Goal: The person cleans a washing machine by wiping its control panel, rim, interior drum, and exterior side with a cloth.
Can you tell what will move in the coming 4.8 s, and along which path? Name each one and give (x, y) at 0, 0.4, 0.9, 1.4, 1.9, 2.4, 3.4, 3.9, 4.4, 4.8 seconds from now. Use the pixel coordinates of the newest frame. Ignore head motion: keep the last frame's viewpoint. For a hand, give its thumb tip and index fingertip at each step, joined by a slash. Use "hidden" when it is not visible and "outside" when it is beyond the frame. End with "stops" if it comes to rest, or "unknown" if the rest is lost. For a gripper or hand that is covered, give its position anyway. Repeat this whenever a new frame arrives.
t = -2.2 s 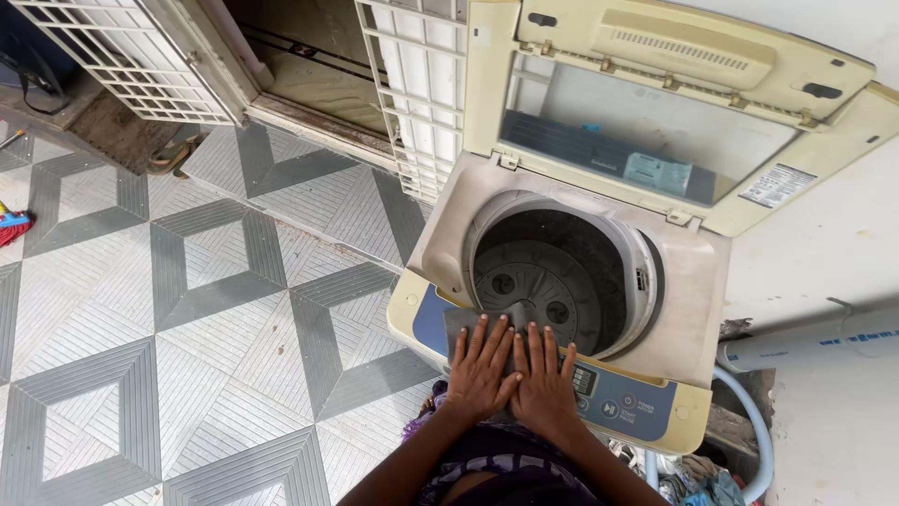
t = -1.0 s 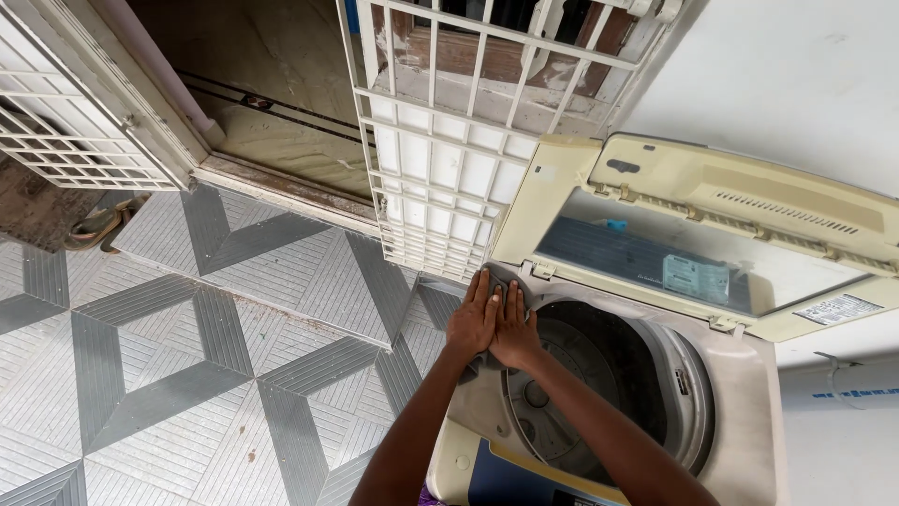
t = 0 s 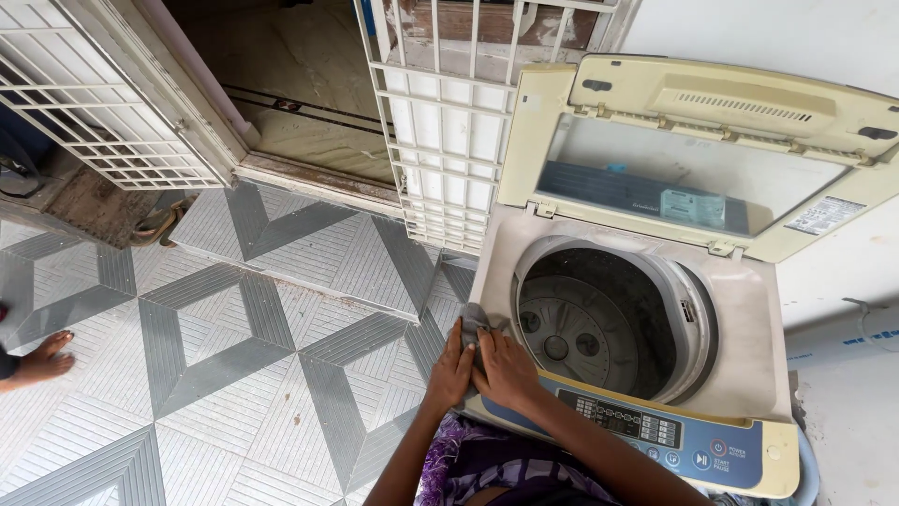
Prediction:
grey cleaning cloth: (479, 335) (486, 372) (753, 420) (758, 359) (737, 304) (752, 318) (753, 458) (618, 476) (650, 384) (614, 444)
left hand: (469, 344)/(456, 319) (502, 398)/(488, 363) (790, 461)/(745, 414) (822, 387)/(754, 343) (792, 324)/(722, 290) (793, 349)/(726, 312) outside/(774, 465) (574, 440)/(591, 424) (580, 394)/(582, 379) (578, 400)/(571, 378)
right hand: (472, 368)/(484, 331) (505, 414)/(512, 370) (736, 459)/(744, 412) (733, 403)/(751, 356) (731, 338)/(769, 291) (748, 343)/(782, 294) (749, 480)/(769, 489) (633, 497)/(638, 488) (710, 416)/(723, 398) (665, 483)/(671, 468)

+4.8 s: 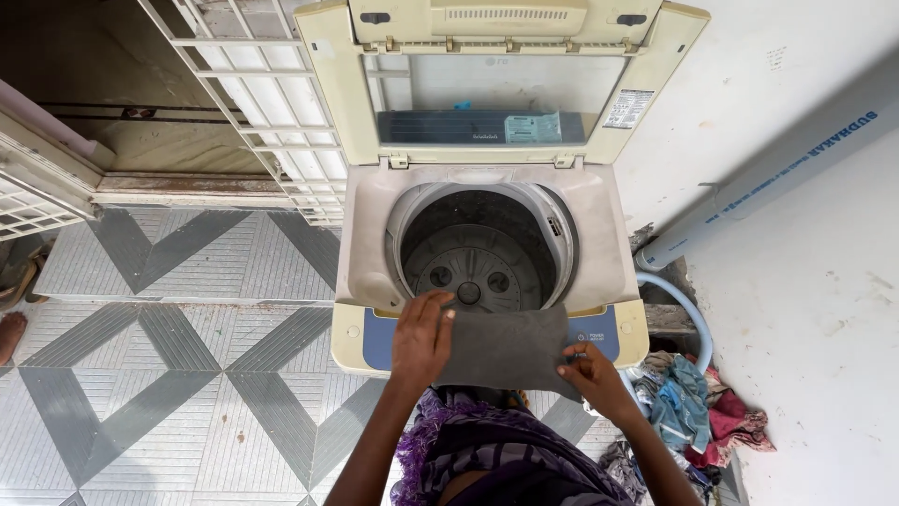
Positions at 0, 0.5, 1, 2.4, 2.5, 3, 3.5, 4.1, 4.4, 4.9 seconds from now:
grey cleaning cloth: (506, 349) (510, 334) (378, 326) (601, 300) (603, 287) (598, 229) (583, 188) (588, 200) (596, 228) (606, 263)
left hand: (454, 317)/(449, 300) (522, 333)/(514, 304) (400, 314)/(390, 303) (640, 267)/(600, 255) (638, 257)/(595, 246) (616, 207)/(580, 199) (608, 186)/(571, 177) (617, 215)/(579, 204) (614, 277)/(589, 235) (608, 299)/(608, 270)
right hand: (562, 369)/(567, 356) (527, 333)/(527, 314) (408, 325)/(405, 307) (606, 294)/(603, 268) (603, 283)/(599, 261) (594, 215)/(612, 192) (594, 174)/(615, 150) (595, 189)/(611, 160) (604, 214)/(619, 185) (611, 267)/(606, 235)

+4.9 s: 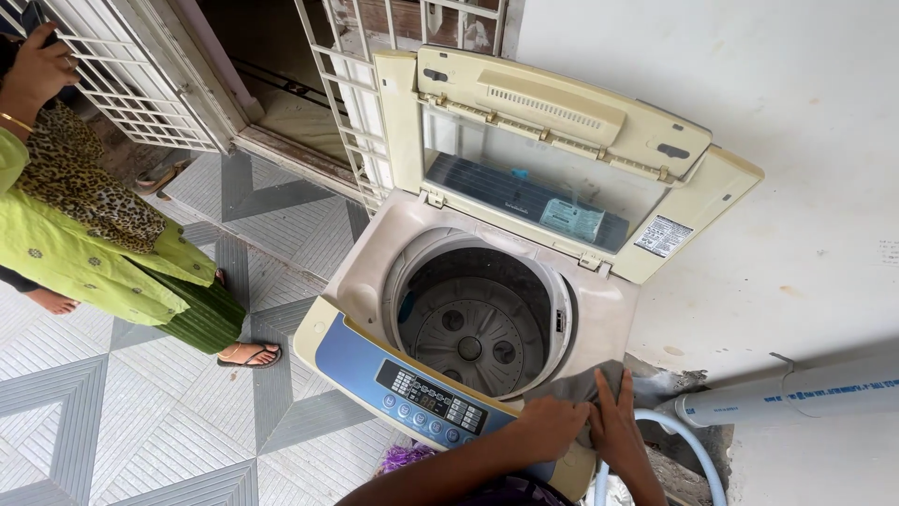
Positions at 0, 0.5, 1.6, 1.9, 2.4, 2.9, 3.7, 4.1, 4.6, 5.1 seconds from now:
grey cleaning cloth: (583, 398) (509, 431) (361, 368) (343, 354) (373, 368) (468, 412) (354, 359) (348, 332) (359, 309) (382, 236)
left hand: (563, 437)/(579, 406) (479, 475)/(467, 427) (373, 356)/(377, 316) (354, 352)/(365, 313) (380, 364)/(387, 342) (472, 412)/(473, 390) (348, 366)/(341, 334) (336, 325)/(338, 292) (349, 290)/(346, 282) (399, 249)/(378, 224)
right hand: (589, 405)/(600, 370) (488, 462)/(519, 409) (399, 400)/(432, 370) (360, 352)/(381, 328) (382, 366)/(397, 351) (478, 416)/(487, 401) (351, 389)/(356, 341) (330, 350)/(349, 307) (340, 282)/(365, 251) (385, 235)/(409, 219)

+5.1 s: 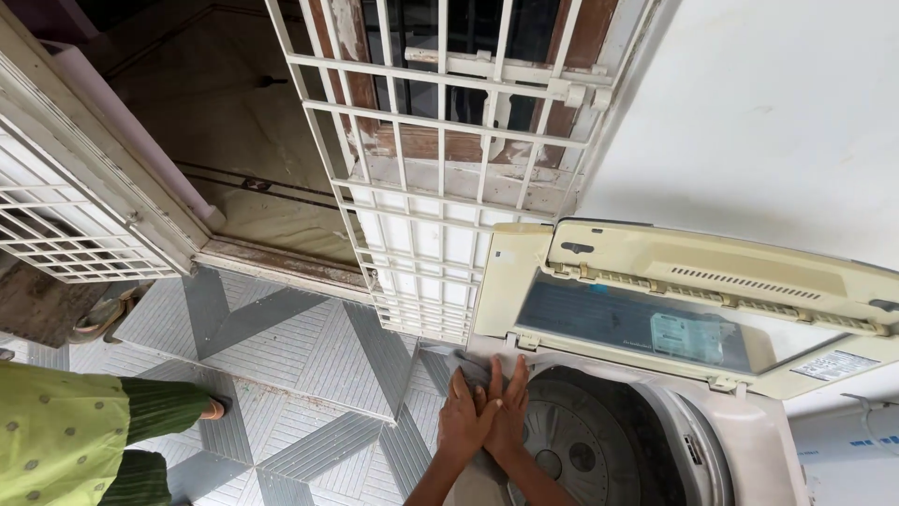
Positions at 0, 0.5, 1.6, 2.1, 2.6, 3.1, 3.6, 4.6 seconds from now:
grey cleaning cloth: (471, 387) (484, 361) outside outside outside outside outside outside
left hand: (498, 401)/(456, 369) (494, 365)/(479, 330) outside outside outside outside outside outside
right hand: (476, 387)/(497, 357) (482, 403)/(501, 368) outside outside outside outside outside outside

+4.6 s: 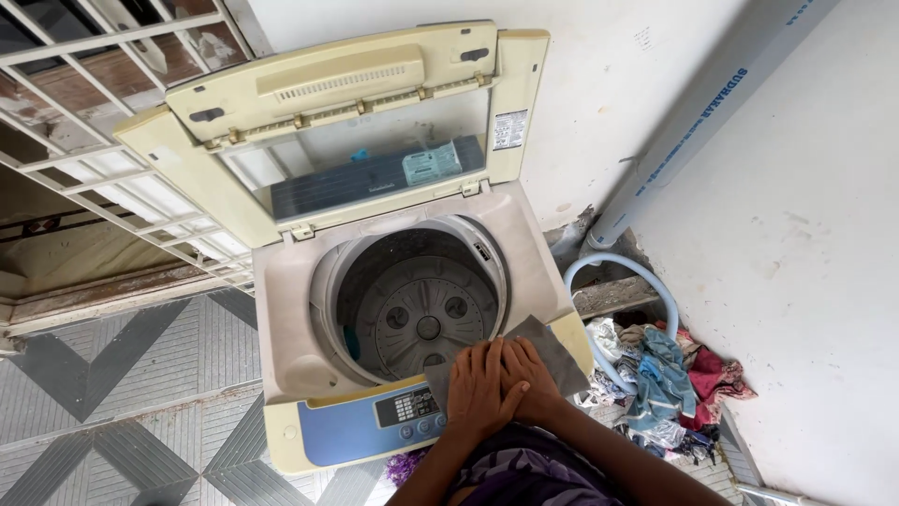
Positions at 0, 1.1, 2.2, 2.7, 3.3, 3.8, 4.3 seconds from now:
grey cleaning cloth: (513, 368) (516, 242) (540, 286) (536, 325) (373, 400) (405, 385) (540, 341)
left hand: (526, 382)/(497, 338) (549, 281)/(507, 268) (586, 289)/(535, 278) (566, 366)/(519, 331) (346, 392)/(312, 371) (397, 393)/(349, 375) (556, 358)/(513, 320)
right hand: (485, 382)/(485, 349) (495, 229)/(514, 187) (539, 277)/(541, 254) (529, 340)/(528, 302) (331, 408)/(334, 369) (378, 406)/(366, 363) (523, 362)/(528, 317)

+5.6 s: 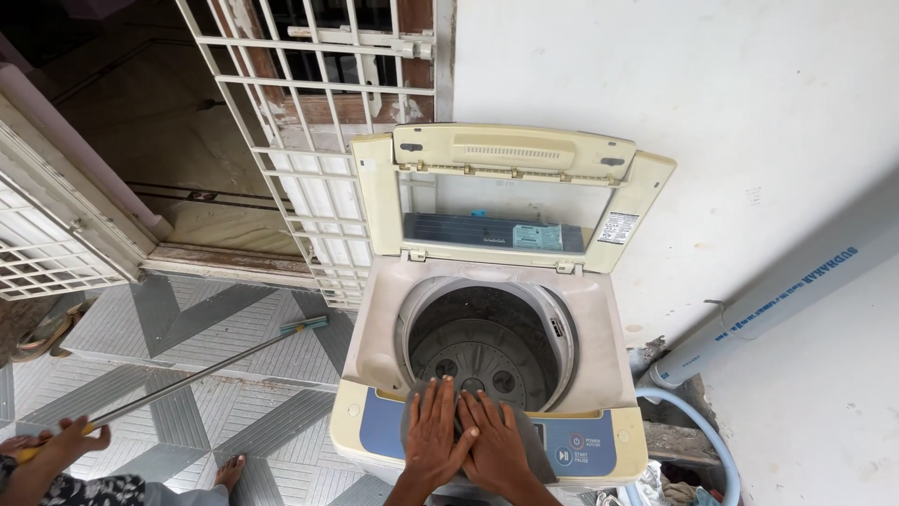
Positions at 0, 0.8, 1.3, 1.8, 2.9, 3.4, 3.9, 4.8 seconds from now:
grey cleaning cloth: (471, 433) (541, 433) (439, 425) (415, 419) (603, 437) (490, 445) (399, 423) (398, 305)
left hand: (474, 423)/(443, 379) (525, 442)/(519, 406) (417, 415)/(408, 394) (402, 409)/(388, 394) (593, 439)/(573, 409) (471, 448)/(452, 406) (378, 425)/(347, 399) (388, 315)/(368, 299)
right hand: (458, 441)/(462, 399) (509, 441)/(517, 411) (410, 426)/(420, 402) (393, 417)/(401, 405) (576, 442)/(587, 411) (459, 448)/(467, 405) (374, 458)/(375, 412) (365, 347)/(375, 304)

